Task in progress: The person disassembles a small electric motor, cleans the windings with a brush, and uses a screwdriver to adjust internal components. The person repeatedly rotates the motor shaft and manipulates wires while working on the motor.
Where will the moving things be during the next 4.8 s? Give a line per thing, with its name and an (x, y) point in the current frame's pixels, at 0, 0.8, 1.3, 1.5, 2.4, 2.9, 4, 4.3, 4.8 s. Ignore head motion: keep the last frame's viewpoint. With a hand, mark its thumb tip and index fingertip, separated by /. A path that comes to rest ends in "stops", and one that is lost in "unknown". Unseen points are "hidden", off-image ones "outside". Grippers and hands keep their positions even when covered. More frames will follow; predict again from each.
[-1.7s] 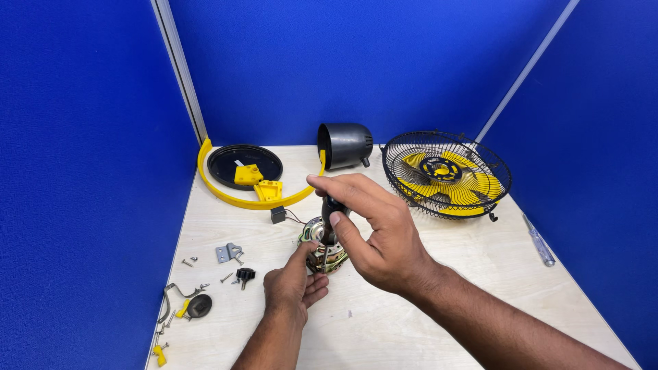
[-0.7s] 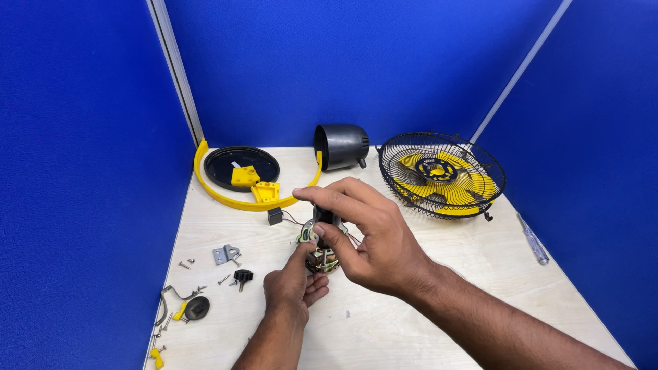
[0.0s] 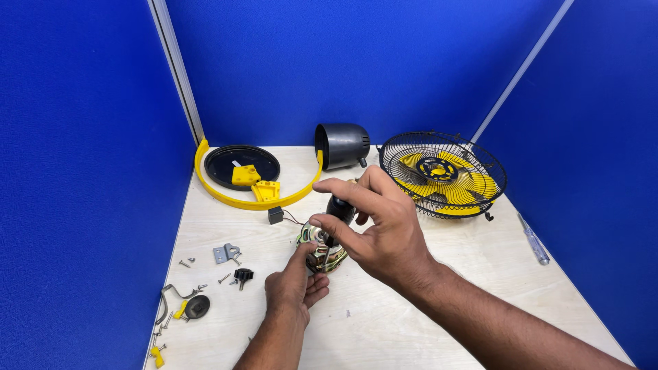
black-handled screwdriver: (336, 220) (343, 224) (341, 220) (341, 221) (338, 222) (349, 218) stops
left hand: (314, 244)/(315, 268) (315, 246)/(311, 267) (315, 249)/(302, 245) (315, 243)/(309, 249) (311, 236)/(319, 253) (312, 237)/(322, 251) (312, 236)/(322, 253) (315, 237)/(312, 255) (313, 232)/(318, 270)
right hand: (313, 224)/(317, 185) (355, 221)/(332, 171) (350, 217)/(330, 173) (352, 218)/(332, 177) (331, 227)/(330, 185) (356, 203)/(355, 168) (360, 203)/(358, 166) (359, 207)/(356, 171) (357, 207)/(354, 172)

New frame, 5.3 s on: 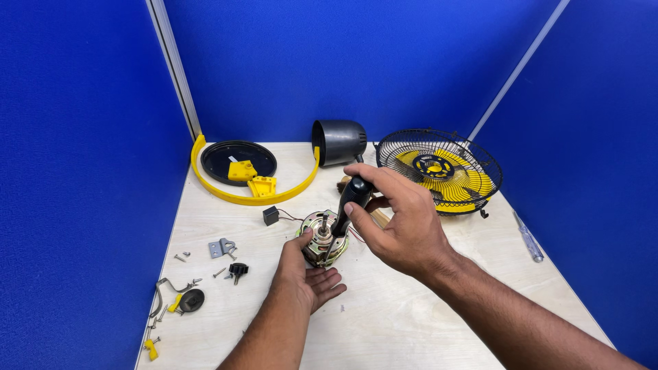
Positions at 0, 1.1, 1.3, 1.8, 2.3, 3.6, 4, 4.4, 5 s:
right hand: (353, 205)/(348, 169) (329, 222)/(322, 179) (327, 215)/(338, 177) (342, 202)/(338, 167) (337, 195)/(354, 170) (349, 210)/(329, 174) (335, 207)/(335, 174) (345, 195)/(369, 193) (352, 228)/(339, 191)

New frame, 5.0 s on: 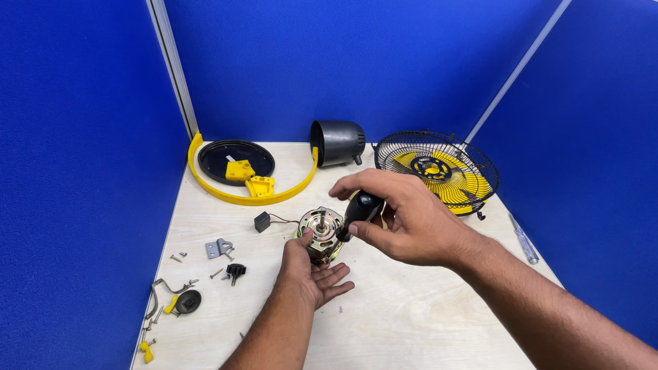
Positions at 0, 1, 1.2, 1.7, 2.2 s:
black-handled screwdriver: (352, 223) (355, 217) (354, 215) (368, 215) (358, 214)
right hand: (351, 229)/(338, 192) (346, 205)/(336, 167) (344, 201)/(351, 181) (366, 187)/(400, 202) (360, 188)/(363, 176)

